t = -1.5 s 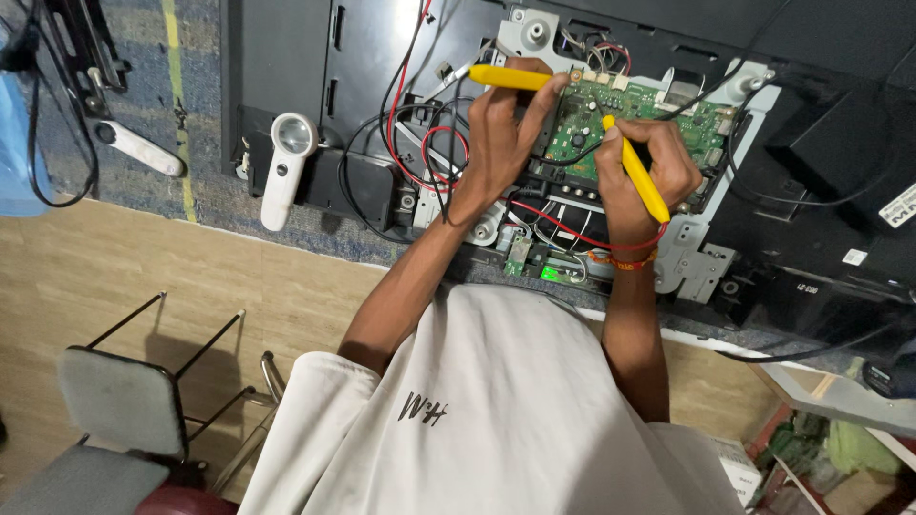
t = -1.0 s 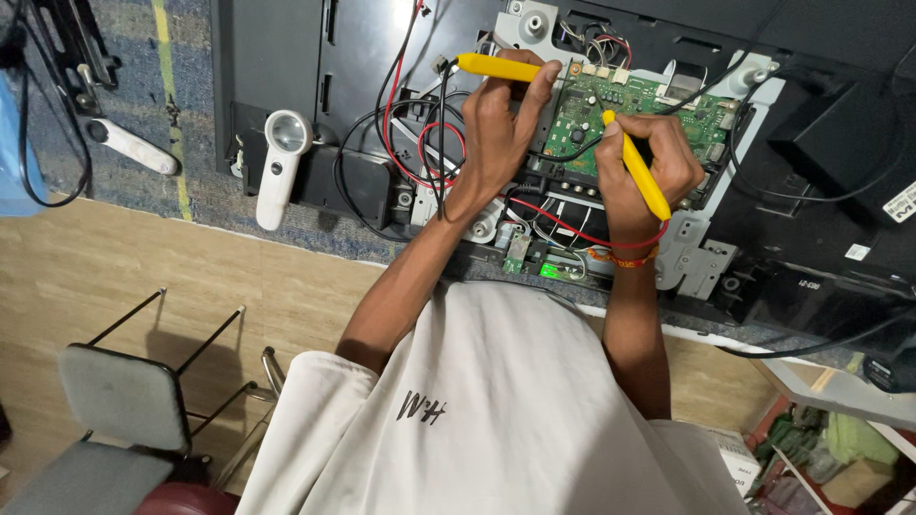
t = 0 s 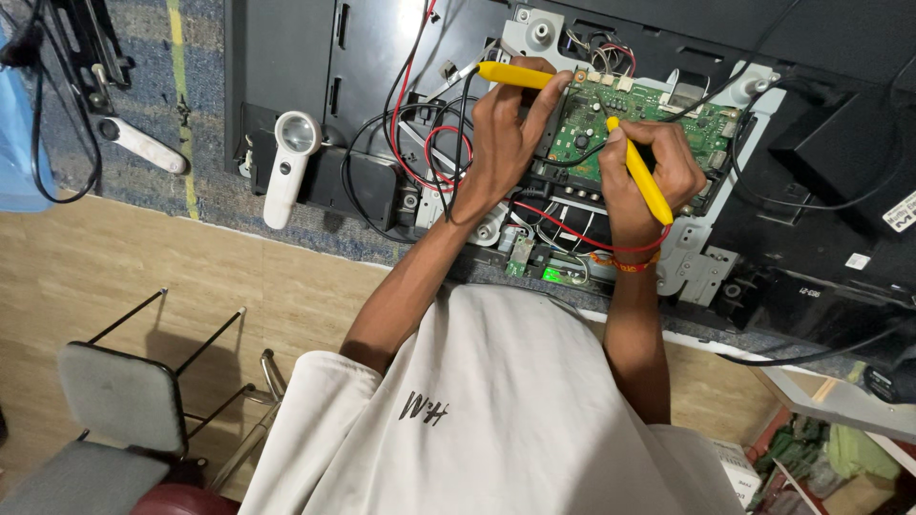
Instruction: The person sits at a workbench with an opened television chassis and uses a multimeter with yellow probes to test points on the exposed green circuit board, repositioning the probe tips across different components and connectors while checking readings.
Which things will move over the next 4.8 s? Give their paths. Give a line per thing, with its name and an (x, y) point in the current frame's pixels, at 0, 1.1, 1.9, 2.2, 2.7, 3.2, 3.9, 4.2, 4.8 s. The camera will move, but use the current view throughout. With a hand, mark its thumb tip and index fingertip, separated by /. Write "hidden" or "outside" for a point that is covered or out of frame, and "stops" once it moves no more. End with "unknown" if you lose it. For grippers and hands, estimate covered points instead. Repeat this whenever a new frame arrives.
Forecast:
yellow multimeter probe with black lead: (521, 76) (508, 70) (513, 70) (515, 74) (519, 75) (512, 76) (485, 121) (481, 138) (481, 141)
yellow multimeter probe with red lead: (638, 172) (639, 169) (641, 170) (639, 172) (641, 171) (640, 173) (642, 199) stops
left hand: (562, 82)/(550, 74) (555, 74)/(545, 72) (558, 74)/(547, 71) (559, 76)/(548, 73) (561, 80)/(549, 77) (557, 78)/(547, 75) (532, 104)/(527, 107) (533, 120)/(522, 111) (530, 124)/(520, 115)
right hand: (616, 131)/(628, 131) (619, 130)/(627, 128) (618, 129)/(628, 129) (618, 131)/(628, 131) (620, 130)/(630, 130) (617, 132)/(628, 130) (622, 155)/(632, 146) (614, 162)/(626, 153) (620, 166)/(629, 155)

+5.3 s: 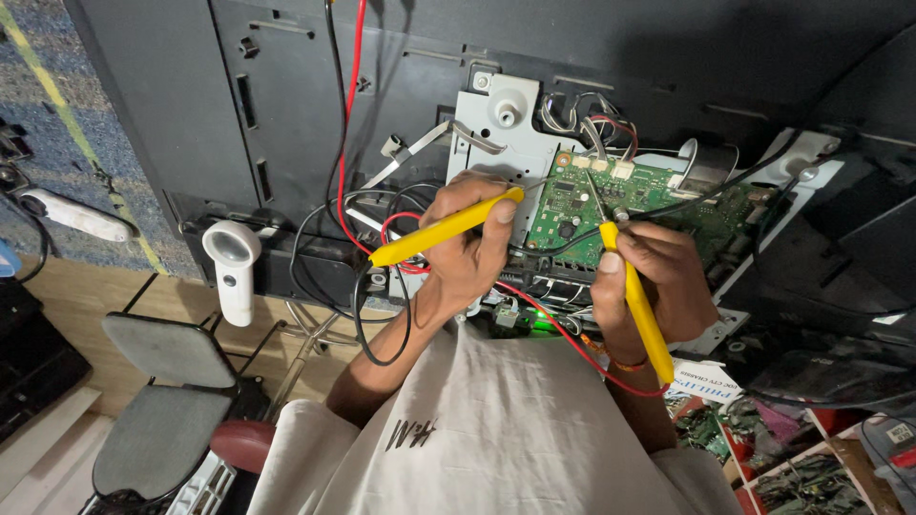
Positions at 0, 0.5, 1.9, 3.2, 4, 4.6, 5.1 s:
yellow multimeter probe with black lead: (447, 227) (446, 228) (472, 207) (476, 199) (536, 191) (550, 108) (569, 76)
yellow multimeter probe with red lead: (637, 302) (638, 302) (623, 291) (584, 292) (546, 278) (550, 275) (568, 269)
left hand: (507, 200)/(494, 188) (507, 202)/(494, 187) (531, 188)/(512, 176) (535, 187)/(519, 168) (574, 196)/(539, 196) (586, 152)/(540, 139) (602, 109)/(560, 80)
right hand: (611, 249)/(625, 238) (613, 253)/(627, 236) (594, 236)/(604, 227) (568, 240)/(575, 235) (541, 242)/(549, 241) (544, 231)/(553, 235) (559, 223)/(562, 226)

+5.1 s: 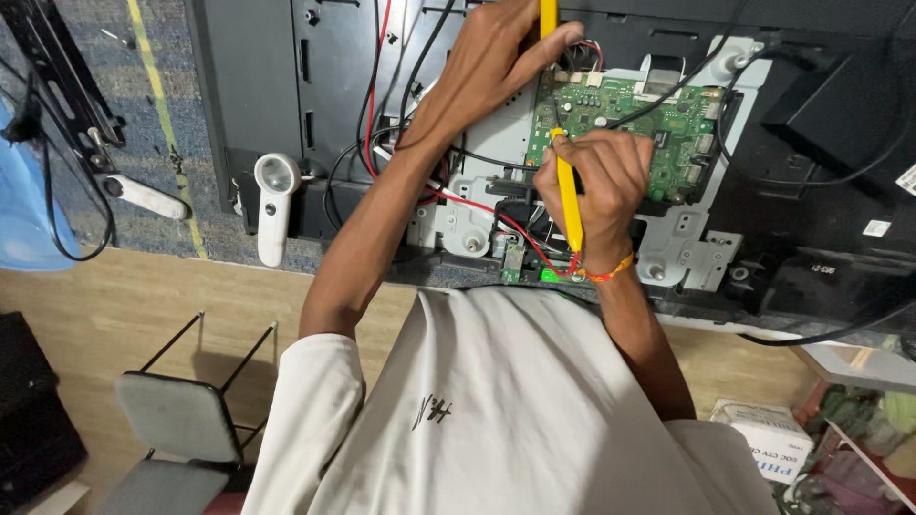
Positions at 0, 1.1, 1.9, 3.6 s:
yellow multimeter probe with black lead: (548, 17) (555, 29) (561, 54) hidden
yellow multimeter probe with red lead: (567, 189) (568, 191) (567, 190) (607, 203)
left hand: (575, 35)/(543, 29) (576, 40)/(554, 38) (570, 34)/(561, 33) unknown
right hand: (555, 149)/(556, 142) (556, 148)/(557, 144) (553, 150)/(555, 145) (588, 163)/(613, 164)

